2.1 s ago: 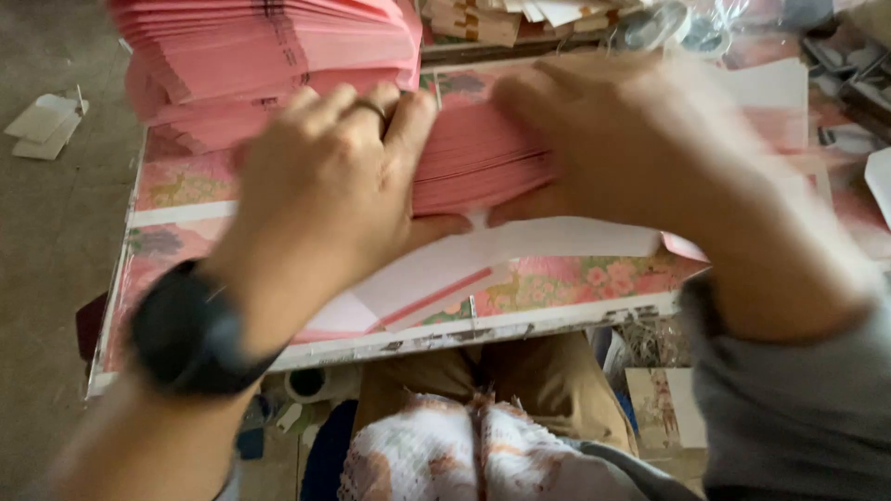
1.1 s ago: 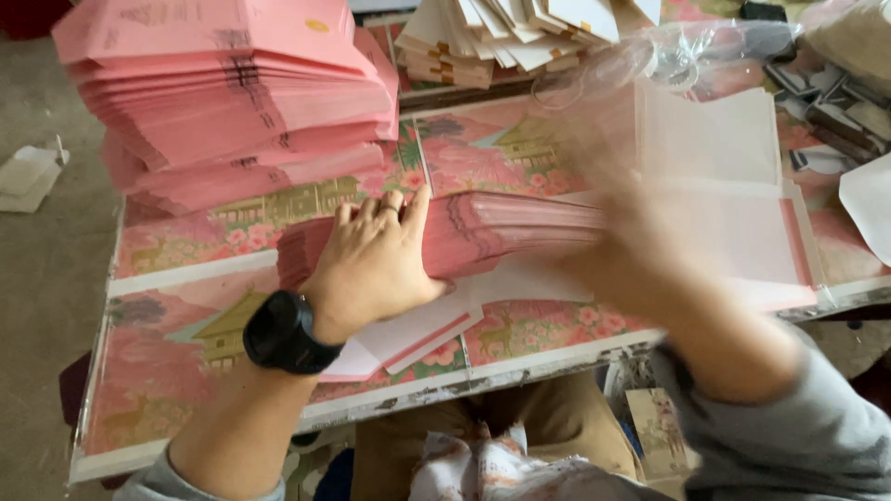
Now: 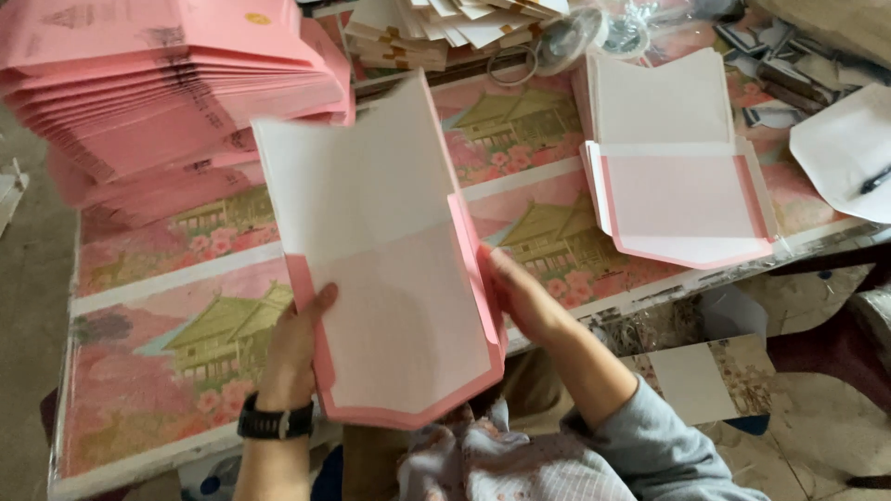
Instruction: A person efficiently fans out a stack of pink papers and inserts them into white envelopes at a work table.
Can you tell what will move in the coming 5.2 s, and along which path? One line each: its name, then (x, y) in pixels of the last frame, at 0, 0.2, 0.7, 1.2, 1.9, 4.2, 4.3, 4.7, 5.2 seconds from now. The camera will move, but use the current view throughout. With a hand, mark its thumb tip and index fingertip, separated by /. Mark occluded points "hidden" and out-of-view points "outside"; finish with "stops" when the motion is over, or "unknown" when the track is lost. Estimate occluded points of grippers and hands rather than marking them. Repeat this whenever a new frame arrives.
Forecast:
stack of pink and white envelope blanks: (383, 250) (401, 277) (418, 286) (455, 230) outside (176, 30) stops
stack of pink and white envelope blanks: (668, 153) (668, 153) (668, 153) (668, 153) hidden (603, 177) (543, 223) (494, 239) (464, 249)
left hand: (340, 281)/(336, 290) (348, 305)/(353, 304) (368, 325)/(362, 332) (291, 224)/(270, 187) (140, 133)/(130, 110) unknown
right hand: (489, 256)/(465, 247) (474, 298)/(464, 283) (488, 301)/(490, 294) (532, 261)/(537, 230) (228, 14)/outside (766, 228)/(766, 184) (679, 267)/(684, 209) (654, 275)/(683, 223) (632, 259)/(663, 185)

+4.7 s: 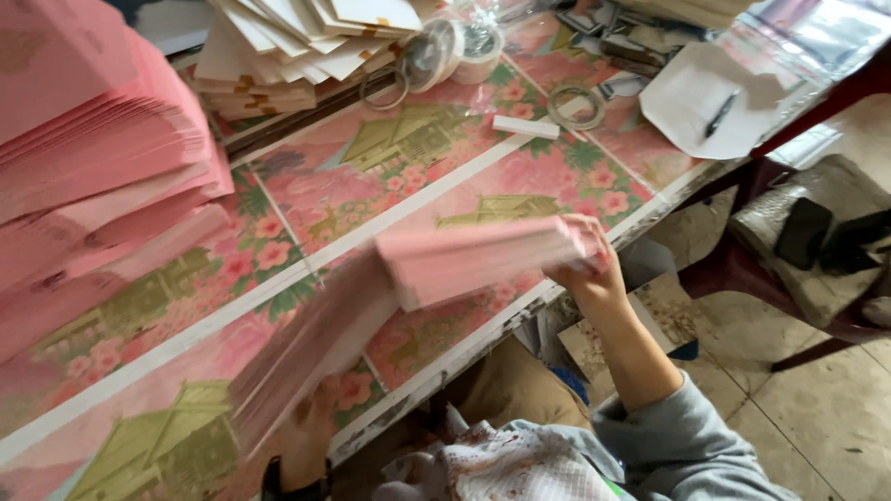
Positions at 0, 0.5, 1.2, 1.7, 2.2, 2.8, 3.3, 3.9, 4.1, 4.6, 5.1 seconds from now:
stack of pink and white envelope blanks: (397, 278) (367, 302) (339, 303) (359, 298) (356, 306) (346, 293) (359, 305) (343, 296) (345, 298) (344, 306) (357, 306)
left hand: (292, 332)/(308, 343) (272, 381)/(293, 352) (219, 412)/(204, 365) (273, 310)/(272, 268) (304, 262)/(283, 250) (291, 249)/(284, 258) (285, 261)/(268, 268) (301, 278)/(285, 285) (305, 284)/(290, 283) (294, 280)/(290, 273) (371, 354)/(331, 252)
right hand: (551, 273)/(562, 215) (526, 267)/(533, 189) (520, 254)/(518, 202) (533, 250)/(538, 211) (475, 318)/(440, 231) (459, 302)/(433, 234) (480, 304)/(449, 237) (430, 274)/(409, 197) (430, 276)/(415, 198) (446, 281)/(442, 249) (448, 268)/(417, 186)

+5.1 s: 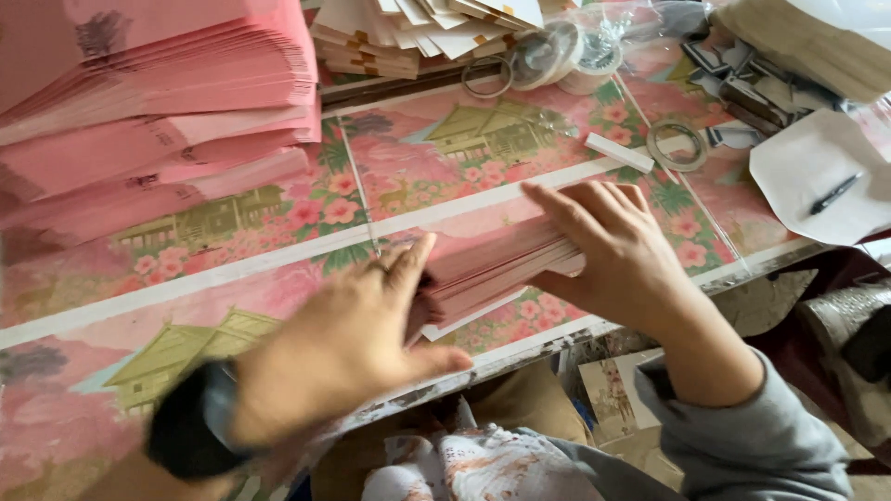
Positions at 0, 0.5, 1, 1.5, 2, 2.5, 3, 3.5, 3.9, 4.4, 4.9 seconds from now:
stack of pink and white envelope blanks: (434, 285) (431, 278) (420, 289) (403, 362) (384, 486) (389, 489) (408, 444) (378, 454) (373, 440) (372, 444) (374, 450)
left hand: (444, 338)/(427, 226) (457, 321)/(395, 196) (397, 262)/(405, 250) (379, 365)/(367, 347) outside/(344, 453) (398, 490)/(357, 443) (379, 404)/(380, 411) (402, 472)/(417, 448) (413, 468)/(420, 448) (423, 453)/(425, 445) (420, 458)/(424, 454)
right hand: (531, 274)/(533, 185) (610, 274)/(654, 168) (586, 288)/(611, 256) (546, 328)/(567, 301) (506, 440)/(502, 414) (449, 455)/(437, 412) (447, 379)/(441, 369) (480, 440)/(447, 422) (467, 420)/(435, 385) (468, 406)/(443, 403) (470, 415)/(445, 412)

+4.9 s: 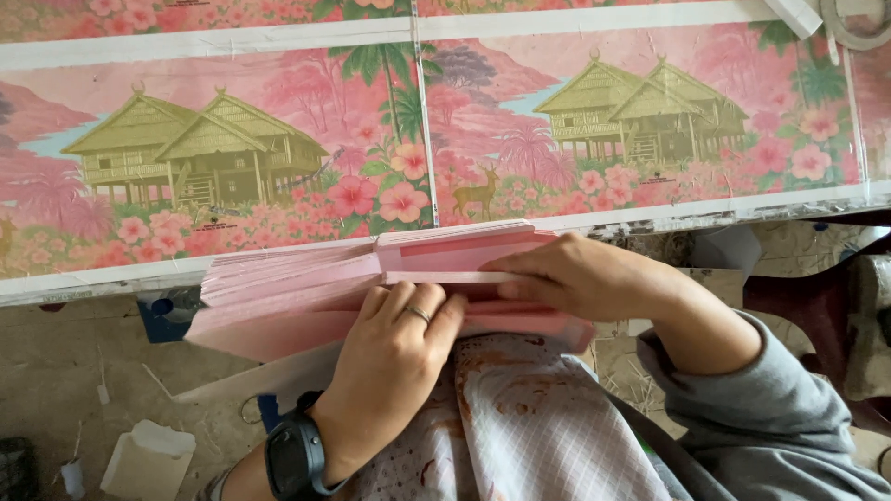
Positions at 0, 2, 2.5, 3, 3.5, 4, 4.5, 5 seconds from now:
stack of pink and white envelope blanks: (390, 295) (515, 298) (495, 294) (452, 286) (420, 282) (381, 305) (378, 314) (378, 319)
right hand: (511, 283)/(478, 274) (489, 265)/(476, 272) (496, 267)/(485, 269) (500, 287)/(502, 264) (529, 274)/(488, 261) (517, 270)/(454, 266) (494, 274)/(519, 289) (486, 267)/(467, 256)

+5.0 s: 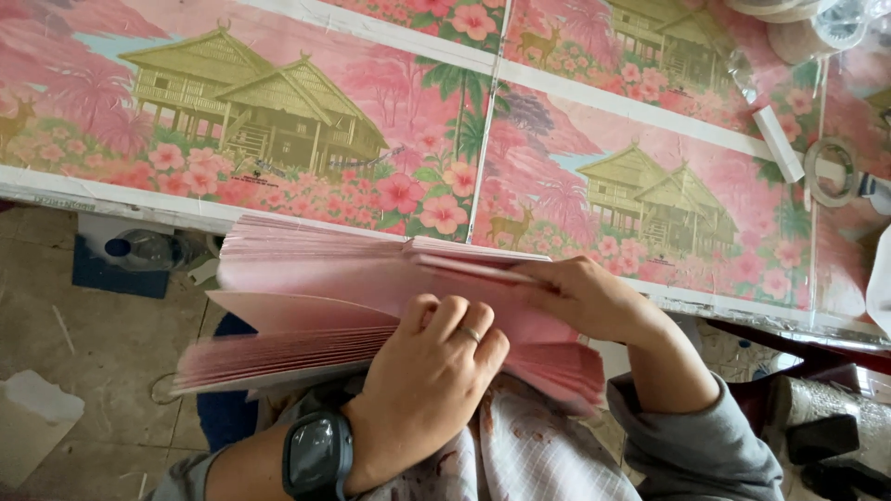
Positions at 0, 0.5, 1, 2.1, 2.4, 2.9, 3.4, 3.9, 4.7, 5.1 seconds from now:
left hand: (486, 350)/(480, 350) (483, 352)/(481, 351) (481, 349)/(482, 338) (490, 362)/(478, 304) (487, 352)/(481, 331) (481, 375)/(482, 355) (487, 365)/(476, 287) (491, 363)/(477, 299) (508, 393)/(476, 305) (510, 393)/(481, 316)
right hand: (518, 292)/(497, 278) (513, 308)/(498, 275) (527, 307)/(504, 302) (523, 306)/(496, 292) (516, 295)/(548, 312) (511, 278)/(523, 300) (520, 304)/(489, 301) (541, 311)/(494, 297) (514, 302)/(508, 298) (522, 305)/(495, 287)

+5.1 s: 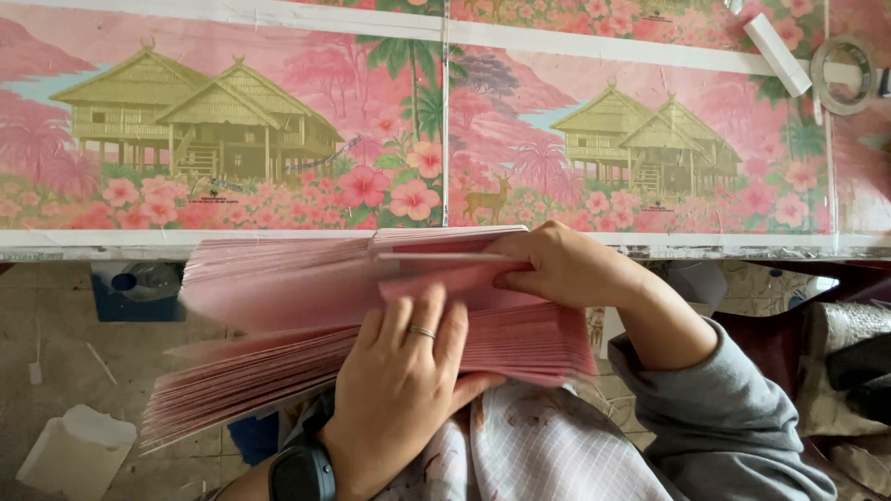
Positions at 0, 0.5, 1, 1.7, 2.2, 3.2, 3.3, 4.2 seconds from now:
left hand: (501, 377)/(457, 303) (501, 372)/(454, 294) (501, 379)/(453, 326) (502, 370)/(446, 288) (505, 377)/(451, 329) (496, 373)/(443, 283) (498, 376)/(444, 293) (499, 382)/(443, 323)
right hand: (506, 282)/(476, 268) (500, 290)/(475, 267) (489, 285)/(472, 264) (494, 281)/(467, 284) (477, 264)/(464, 264) (516, 282)/(469, 286) (492, 289)/(473, 292) (486, 283)/(486, 300)

